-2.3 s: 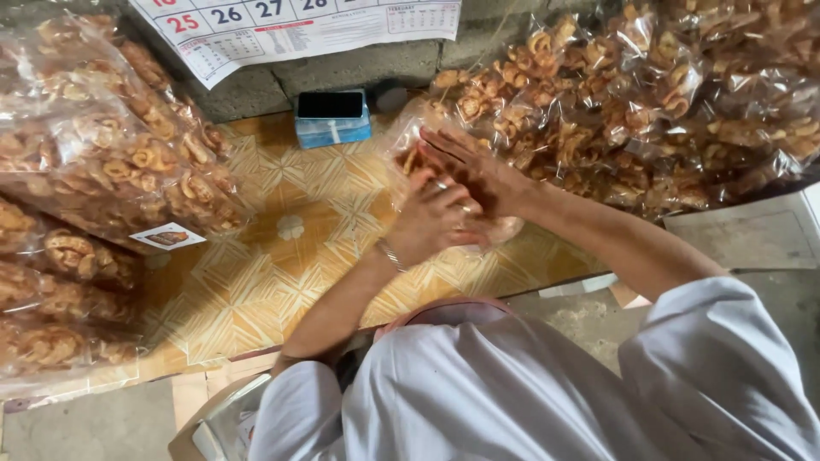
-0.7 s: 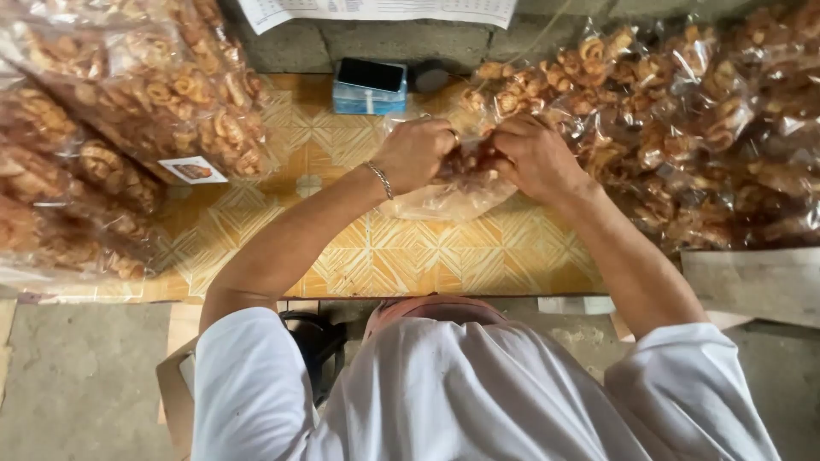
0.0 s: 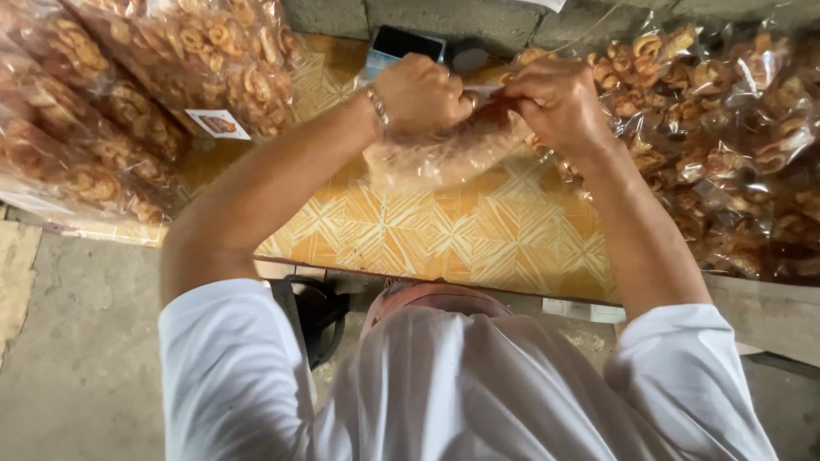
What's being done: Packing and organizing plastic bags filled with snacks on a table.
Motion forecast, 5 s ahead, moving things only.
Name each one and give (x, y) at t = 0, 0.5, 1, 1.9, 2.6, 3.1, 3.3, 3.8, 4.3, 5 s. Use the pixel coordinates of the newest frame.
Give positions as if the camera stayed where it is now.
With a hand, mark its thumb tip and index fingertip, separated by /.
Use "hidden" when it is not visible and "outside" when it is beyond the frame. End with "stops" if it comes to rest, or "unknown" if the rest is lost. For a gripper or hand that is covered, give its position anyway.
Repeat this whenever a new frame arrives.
large labeled bag full of snack packets: (448, 147) (417, 184) (416, 183) (445, 149) (267, 94) (198, 89) (195, 87) (195, 89) (202, 104) (209, 108)
left hand: (453, 125)/(446, 125) (450, 262)/(451, 263) (455, 261)/(455, 265) (419, 151)/(423, 150) (187, 34)/(174, 36) (182, 133)/(217, 139) (172, 117)/(196, 141) (152, 116)/(177, 129) (134, 125)/(175, 128) (173, 233)/(156, 233)
right hand: (513, 104)/(506, 108) (457, 250)/(450, 242) (416, 244)/(397, 225) (440, 158)/(435, 148) (262, 13)/(253, 21) (142, 4)/(137, 2) outside (105, 16)/outside (255, 115)/(256, 100) (371, 239)/(368, 227)

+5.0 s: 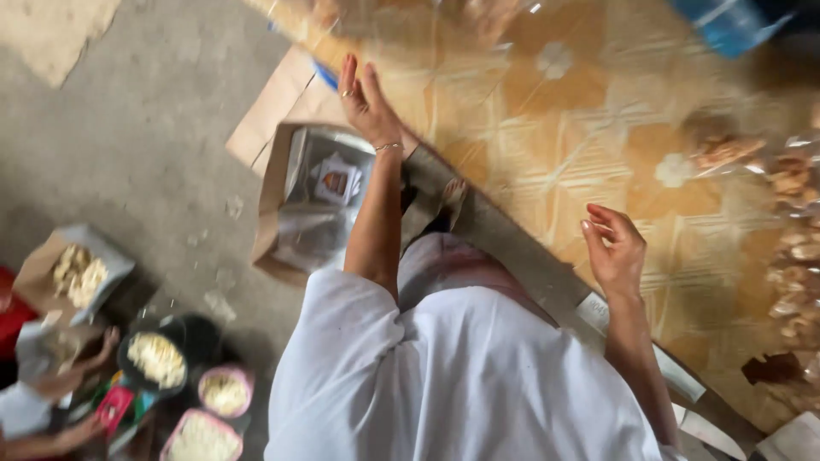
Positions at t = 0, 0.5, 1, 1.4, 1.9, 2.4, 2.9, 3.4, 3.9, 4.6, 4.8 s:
large clear plastic bag: hidden (326, 220) (340, 225) (426, 339) (656, 284) (753, 183) (618, 126) (627, 140) stops
small clear snack packet: hidden hidden hidden hidden hidden hidden hidden outside (814, 336) outside outside
left hand: (369, 72)/(351, 60) (357, 230)/(330, 234) (312, 223)/(315, 231) (484, 361)/(485, 354) (648, 245)/(667, 228) outside (576, 218)/(589, 220) (602, 213)/(634, 176) outside outside outside
right hand: (586, 222)/(591, 207) (494, 263)/(494, 247) (487, 290)/(487, 275) (488, 391)/(480, 323) outside outside (628, 249)/(624, 247) (715, 296)/(738, 277) (744, 328)/outside outside outside

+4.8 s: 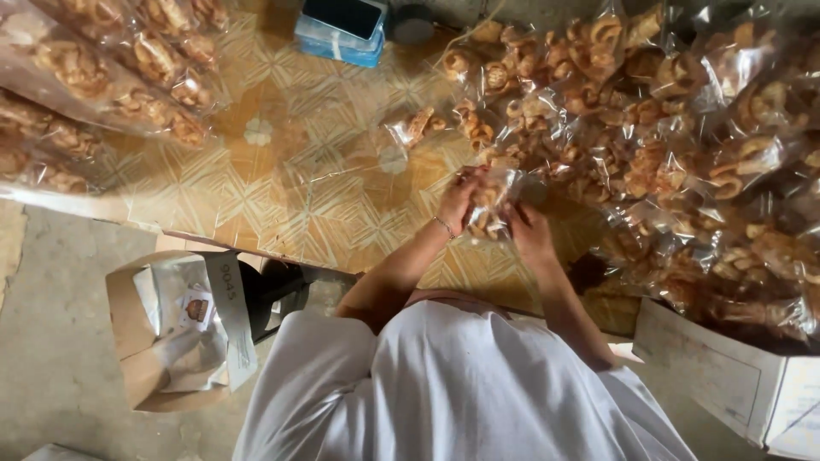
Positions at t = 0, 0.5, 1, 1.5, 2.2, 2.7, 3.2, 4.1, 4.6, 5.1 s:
large clear plastic bag: (327, 154) (327, 154) (327, 154) (327, 154) (331, 164) (388, 179) (374, 171) (385, 191) (379, 168) (418, 207)
small clear snack packet: (493, 220) (483, 191) (471, 196) (429, 160) (437, 208) (408, 211) (391, 216) (386, 207) (356, 182) (387, 190)
small clear snack packet: (489, 195) (454, 185) (478, 191) (424, 151) (434, 199) (404, 204) (391, 208) (389, 200) (360, 175) (393, 180)
small clear snack packet: (415, 128) (415, 128) (425, 138) (424, 145) (440, 194) (407, 199) (393, 201) (395, 193) (364, 168) (404, 167)
left hand: (481, 170)/(483, 174) (445, 177)/(430, 171) (448, 143)/(429, 95) (393, 110)/(398, 117) (369, 236)/(357, 199) (388, 213)/(387, 209) (345, 164)/(349, 171) (411, 268)/(427, 251) (444, 234)/(444, 229) (387, 235)/(389, 242)
right hand: (504, 210)/(503, 214) (465, 201)/(498, 180) (481, 204)/(478, 202) (451, 166)/(438, 164) (452, 201)/(444, 201) (438, 234)/(426, 214) (389, 231)/(391, 195) (392, 195)/(403, 185) (370, 209)/(389, 182) (384, 200)/(406, 174)

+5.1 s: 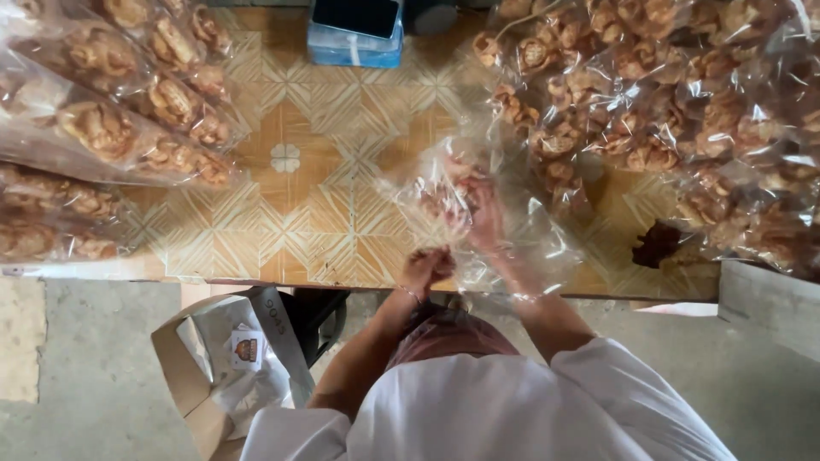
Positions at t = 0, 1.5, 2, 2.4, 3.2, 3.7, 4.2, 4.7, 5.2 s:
large clear plastic bag: (474, 211) (465, 225) (436, 193) stops
small clear snack packet: (445, 201) (439, 201) (387, 165) (387, 173) stops
small clear snack packet: (448, 190) (449, 192) (401, 153) (408, 162) stops
small clear snack packet: (455, 173) (460, 172) (423, 136) stops
small clear snack packet: (564, 182) (564, 182) (564, 182) (580, 211) (608, 230) (617, 190) (563, 198) (586, 211) (577, 248)
small clear snack packet: (555, 138) (555, 138) (555, 138) (561, 137) (587, 199) (616, 180) (566, 186) (587, 198) (577, 242)
small clear snack packet: (514, 109) (514, 109) (514, 109) (514, 109) (514, 109) (514, 109) (525, 134) (575, 161) (575, 237)
left hand: (448, 248)/(451, 254) (429, 225)/(478, 194) (405, 203)/(448, 158) (571, 156)/(570, 134) (593, 180)/(585, 176) (630, 173)/(608, 167) (533, 126)/(498, 104) (581, 144)/(568, 135) (575, 226)/(561, 181)
right hand: (443, 212)/(463, 180) (476, 184)/(474, 175) (566, 250)/(589, 229) (572, 234)/(588, 205) (663, 226)/(625, 215) (613, 199)/(629, 197) (591, 197)/(580, 188) (607, 206)/(610, 189) (592, 241)/(587, 217)

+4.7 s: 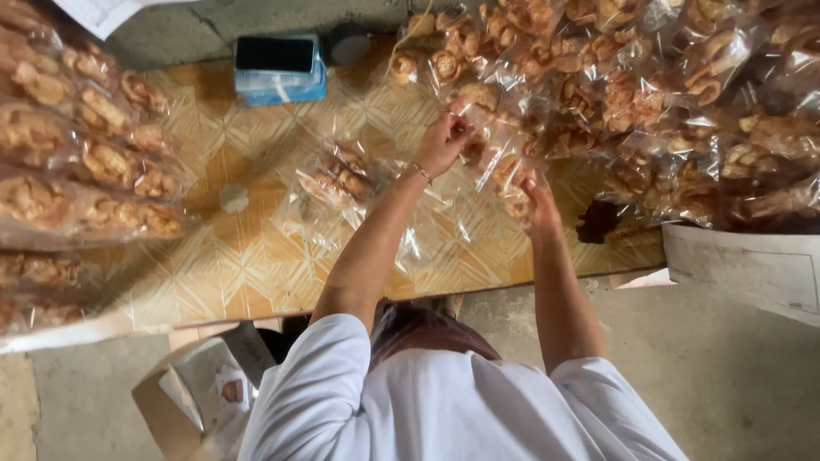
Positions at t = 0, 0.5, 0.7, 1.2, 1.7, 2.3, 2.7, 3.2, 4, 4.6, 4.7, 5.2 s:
large clear plastic bag: (372, 202) (372, 202) (372, 202) (367, 201) (350, 202) (352, 164) (352, 182) (352, 196) (366, 199) (360, 189) (355, 189) (383, 189)
small clear snack packet: (515, 190) (504, 221) (501, 229) (468, 245) (424, 220) (383, 197) (360, 187) (325, 195) (344, 224) (316, 206) stops
small clear snack packet: (509, 177) (496, 218) (495, 229) (455, 249) (405, 224) (360, 195) (339, 181) (312, 183) (321, 188) stops
small clear snack packet: (484, 143) (489, 210) (485, 217) (448, 242) (397, 216) (356, 186) (340, 172) (318, 170) hidden hidden hidden hidden
left hand: (481, 126)/(472, 120) (471, 201)/(463, 164) (497, 240)/(464, 189) (410, 251)/(408, 242) (365, 265)/(359, 244) (348, 248)/(334, 233) (375, 271)/(377, 269) (400, 288)/(402, 289) (363, 162)/(362, 131) (369, 148)/(366, 120) (370, 153)/(370, 123) (396, 173)/(400, 149)
right hand: (525, 180)/(528, 165) (505, 214)/(498, 193) (500, 231)/(493, 206) (457, 258)/(461, 239) (395, 245)/(405, 229) (348, 227)/(360, 192) (334, 192)/(343, 171) (318, 210)/(314, 183) (360, 156)/(364, 143) (341, 226)/(335, 204) (340, 208)/(342, 192) (484, 198)/(490, 189)

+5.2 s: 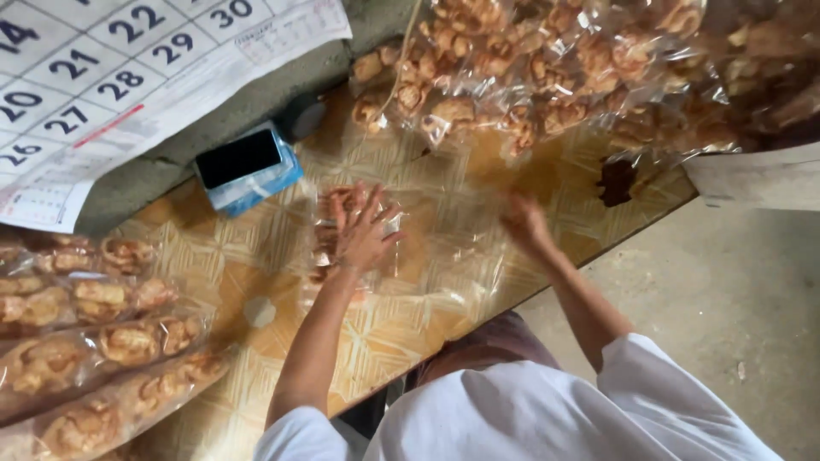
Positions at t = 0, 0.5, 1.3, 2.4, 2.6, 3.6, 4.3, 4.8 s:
large clear plastic bag: (397, 250) (402, 238) (402, 238) (402, 238) (402, 238) (406, 255) (410, 260) (409, 266)
small clear snack packet: (519, 134) (514, 176) (566, 209) (570, 195) (573, 203) (547, 238) (531, 242) (524, 272)
small clear snack packet: (450, 118) (450, 157) (535, 199) (505, 187) (505, 187) (531, 234) (495, 237) (507, 269)
left hand: (404, 230)/(397, 204) (477, 166)/(472, 139) (522, 187)/(522, 184) (501, 168)/(492, 160) (501, 170)/(495, 164) (478, 266)/(474, 265) (485, 296)/(468, 283) (482, 290)/(478, 285)
right hand: (495, 214)/(497, 202) (512, 189)/(518, 163) (626, 203)/(602, 166) (593, 188)/(582, 192) (595, 195)/(586, 200) (546, 255)/(539, 231) (547, 246)/(536, 246) (534, 294)/(518, 262)

